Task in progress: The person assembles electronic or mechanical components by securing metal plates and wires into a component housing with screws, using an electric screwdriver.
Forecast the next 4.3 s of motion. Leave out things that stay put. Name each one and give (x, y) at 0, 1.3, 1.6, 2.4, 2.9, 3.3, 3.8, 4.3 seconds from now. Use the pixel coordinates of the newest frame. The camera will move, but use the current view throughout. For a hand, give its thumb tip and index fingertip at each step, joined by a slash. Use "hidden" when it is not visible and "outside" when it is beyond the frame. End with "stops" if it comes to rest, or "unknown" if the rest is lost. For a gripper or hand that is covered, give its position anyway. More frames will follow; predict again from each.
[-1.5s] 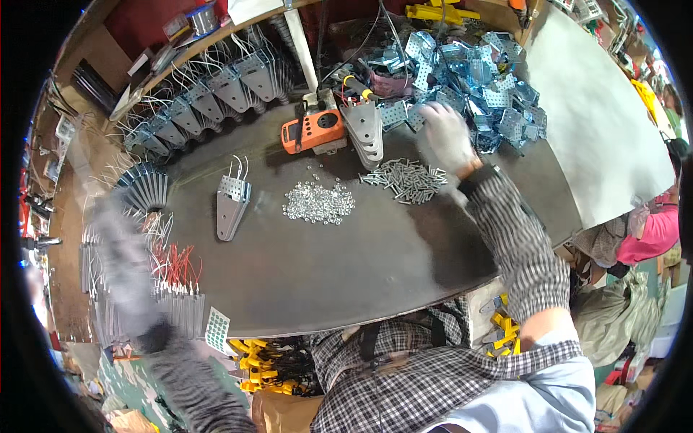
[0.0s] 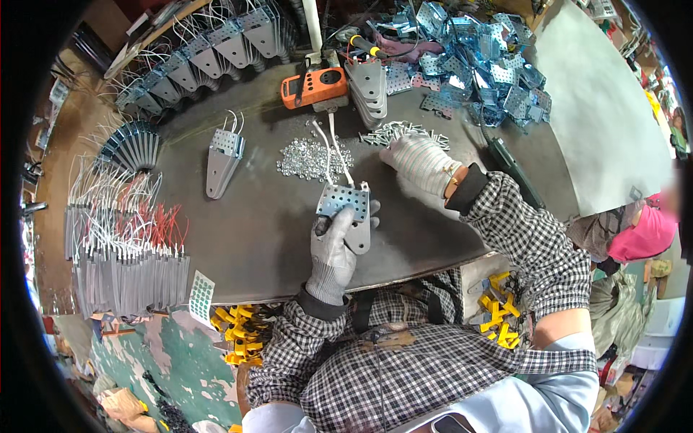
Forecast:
grey tapered heating plate with white wires: (355, 222) (349, 219) (357, 215) (366, 213) (375, 217) (384, 219) (428, 170) (518, 175)
blue perforated metal bracket: (343, 201) (338, 188) (347, 186) (358, 179) (367, 183) (376, 185) (418, 143) (517, 150)
left hand: (348, 207)/(351, 189) (339, 200)/(350, 192) (344, 197)/(357, 194) (351, 199)/(371, 190) (366, 201)/(380, 194) (377, 202)/(382, 194) (419, 182)/(424, 175) (434, 93)/(427, 90)
right hand: (403, 165)/(397, 160) (383, 165)/(378, 157) (379, 186)/(378, 176) (396, 187)/(387, 172) (391, 184)/(388, 172) (388, 198)/(382, 182) (433, 203)/(430, 153) (516, 190)/(521, 152)

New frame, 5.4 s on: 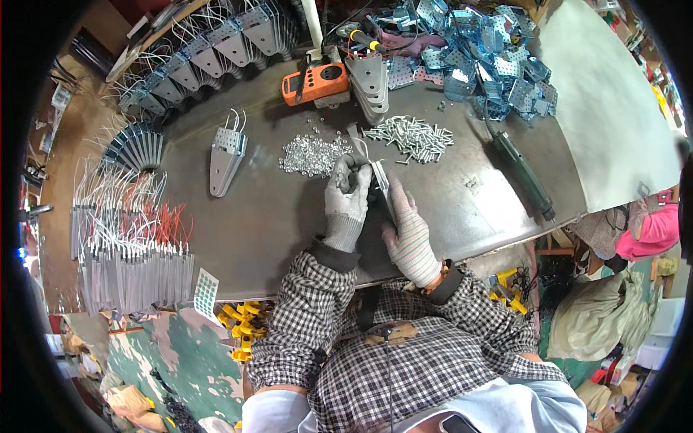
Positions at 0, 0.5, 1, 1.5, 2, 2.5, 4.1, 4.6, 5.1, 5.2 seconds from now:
grey tapered heating plate with white wires: (387, 195) (384, 195) (383, 196) (381, 197) (381, 210) stops
dark green electric screwdriver: (523, 173) (523, 173) (523, 173) (523, 173) (523, 173) (537, 159) (468, 165) stops
left hand: (370, 165)/(367, 163) (316, 167)/(319, 163) (320, 173)/(317, 173) (372, 195)/(366, 186) (371, 199)/(374, 185) (370, 200)/(374, 185) (370, 202)/(363, 188) stops
right hand: (388, 228)/(393, 175) (389, 224)/(392, 175) (388, 226)/(392, 175) (389, 226)/(389, 174) (425, 209)/(431, 172) (538, 156)/(532, 135) (483, 145)/(470, 135) stops

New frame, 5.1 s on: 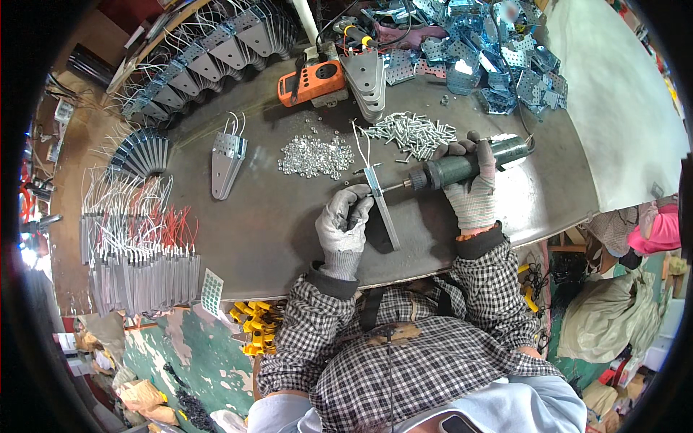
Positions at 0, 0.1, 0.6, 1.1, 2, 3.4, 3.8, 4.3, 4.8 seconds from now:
grey tapered heating plate with white wires: (383, 211) (384, 211) (384, 212) (382, 215) (389, 189) (387, 190) stops
dark green electric screwdriver: (470, 163) (471, 164) (471, 165) (473, 161) (489, 175) (482, 176) stops
blue perforated metal bracket: (372, 181) (373, 181) (375, 184) (369, 185) (398, 213) stops
blue perforated metal bracket: (367, 180) (368, 180) (368, 181) (363, 183) (391, 216) (388, 219) stops
left hand: (369, 203)/(360, 191) (370, 203)/(362, 191) (378, 204)/(367, 188) (364, 185)/(369, 205) (382, 235)/(375, 227) (339, 182)/(337, 182) (369, 205)/(372, 195) (378, 205)/(377, 197) (377, 210)/(374, 198)
right hand: (485, 145)/(475, 135) (485, 145)/(476, 137) (486, 147)/(477, 141) (482, 144)/(478, 142) (507, 159)/(496, 144) (498, 162)/(487, 144) stops

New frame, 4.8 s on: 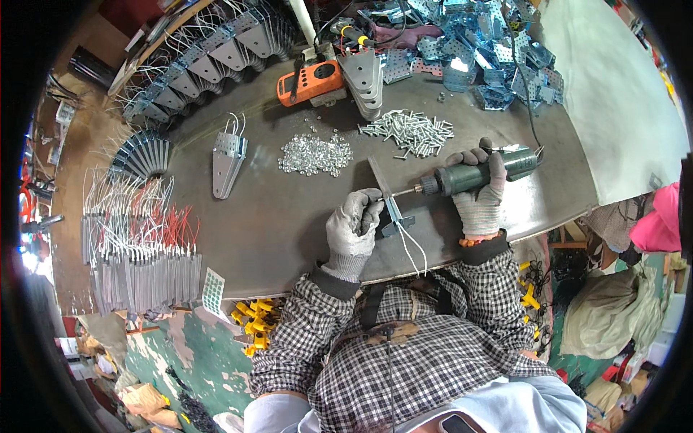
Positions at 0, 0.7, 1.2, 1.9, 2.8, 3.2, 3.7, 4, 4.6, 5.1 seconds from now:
grey tapered heating plate with white wires: (384, 191) (382, 190) (377, 190) (406, 187) (380, 193) (376, 190) (210, 159) (219, 160) stops
dark green electric screwdriver: (481, 172) (479, 170) (484, 162) (532, 128) (534, 163) (527, 153) stops
blue perforated metal bracket: (394, 211) (391, 213) (386, 216) (426, 192) (398, 187) (390, 176) (212, 141) (221, 146) stops
left hand: (377, 205)/(374, 194) (376, 191)/(378, 199) (368, 195)/(373, 186) (367, 216)/(391, 182) (394, 224)/(382, 208) (376, 215)/(364, 166) (226, 164)/(195, 146) (234, 190)/(202, 167) (93, 222)/(88, 219) (160, 150)/(184, 117)
right hand: (497, 158)/(485, 141) (495, 155)/(484, 142) (490, 148)/(487, 153) (522, 118)/(513, 118) (482, 143)/(482, 129) (482, 144)/(481, 133) (482, 143)/(480, 133) (478, 143)/(475, 132) (488, 145)/(487, 135) (456, 78)/(444, 67)

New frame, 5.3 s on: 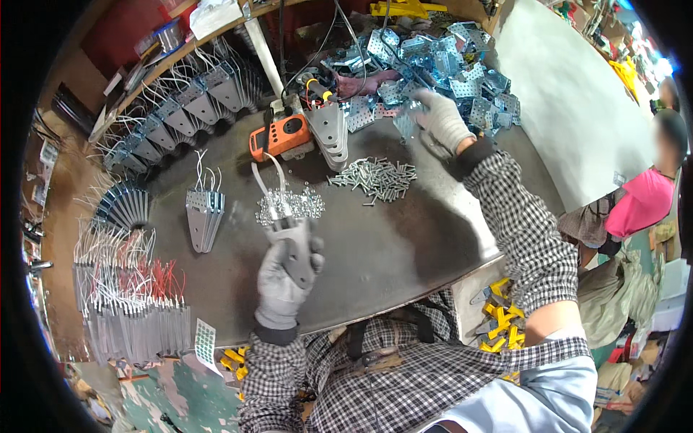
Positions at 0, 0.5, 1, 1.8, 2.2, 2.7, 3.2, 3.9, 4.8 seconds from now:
grey tapered heating plate with white wires: (296, 249) (326, 252) (332, 249) (330, 251) (339, 253) (329, 263) (330, 254) (342, 251) (351, 250)
blue perforated metal bracket: (407, 122) (403, 137) (453, 131) hidden hidden hidden hidden hidden hidden
blue perforated metal bracket: (361, 116) (361, 116) (361, 116) (361, 116) (374, 189) (317, 238) (316, 234) (330, 226) (340, 224)
left hand: (276, 241)/(291, 218) (312, 243)/(327, 228) (317, 240)/(338, 228) (315, 241)/(337, 230) (335, 249)/(345, 234) (301, 248)/(334, 239) (329, 247)/(334, 236) (330, 237)/(348, 234) (339, 240)/(349, 231)
right hand: (410, 113)/(411, 99) (410, 123)/(407, 121) (452, 105)/(449, 101) (384, 136)/(373, 115) (368, 177)/(369, 167) (414, 176)/(415, 166) (428, 174)/(422, 167) (410, 170)/(412, 164) (369, 225)/(367, 214)

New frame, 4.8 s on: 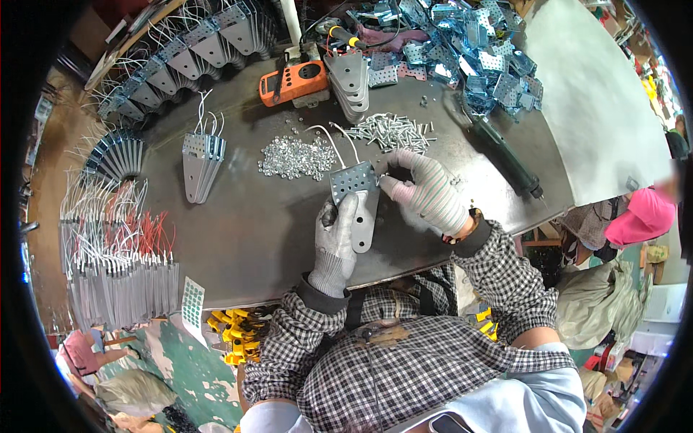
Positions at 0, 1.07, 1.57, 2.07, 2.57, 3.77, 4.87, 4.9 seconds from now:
grey tapered heating plate with white wires: (362, 211) (387, 170) (485, 142) (455, 162) (405, 193) (366, 202) stops
blue perforated metal bracket: (353, 181) (382, 142) (493, 117) (455, 131) (392, 158) (359, 182) stops
blue perforated metal bracket: hidden hidden hidden (449, 138) (370, 170) (354, 183) stops
left hand: (350, 199)/(361, 190) (390, 176)/(401, 174) (425, 80)/(409, 71) (434, 131)/(429, 109) (352, 170)/(351, 164) (345, 166)/(341, 174) (358, 201)/(353, 193) (358, 202)/(354, 194)
right hand: (386, 185)/(384, 173) (401, 195)/(381, 153) (482, 152)/(497, 126) (465, 166)/(456, 126) (418, 214)/(398, 158) (371, 231)/(373, 178) stops

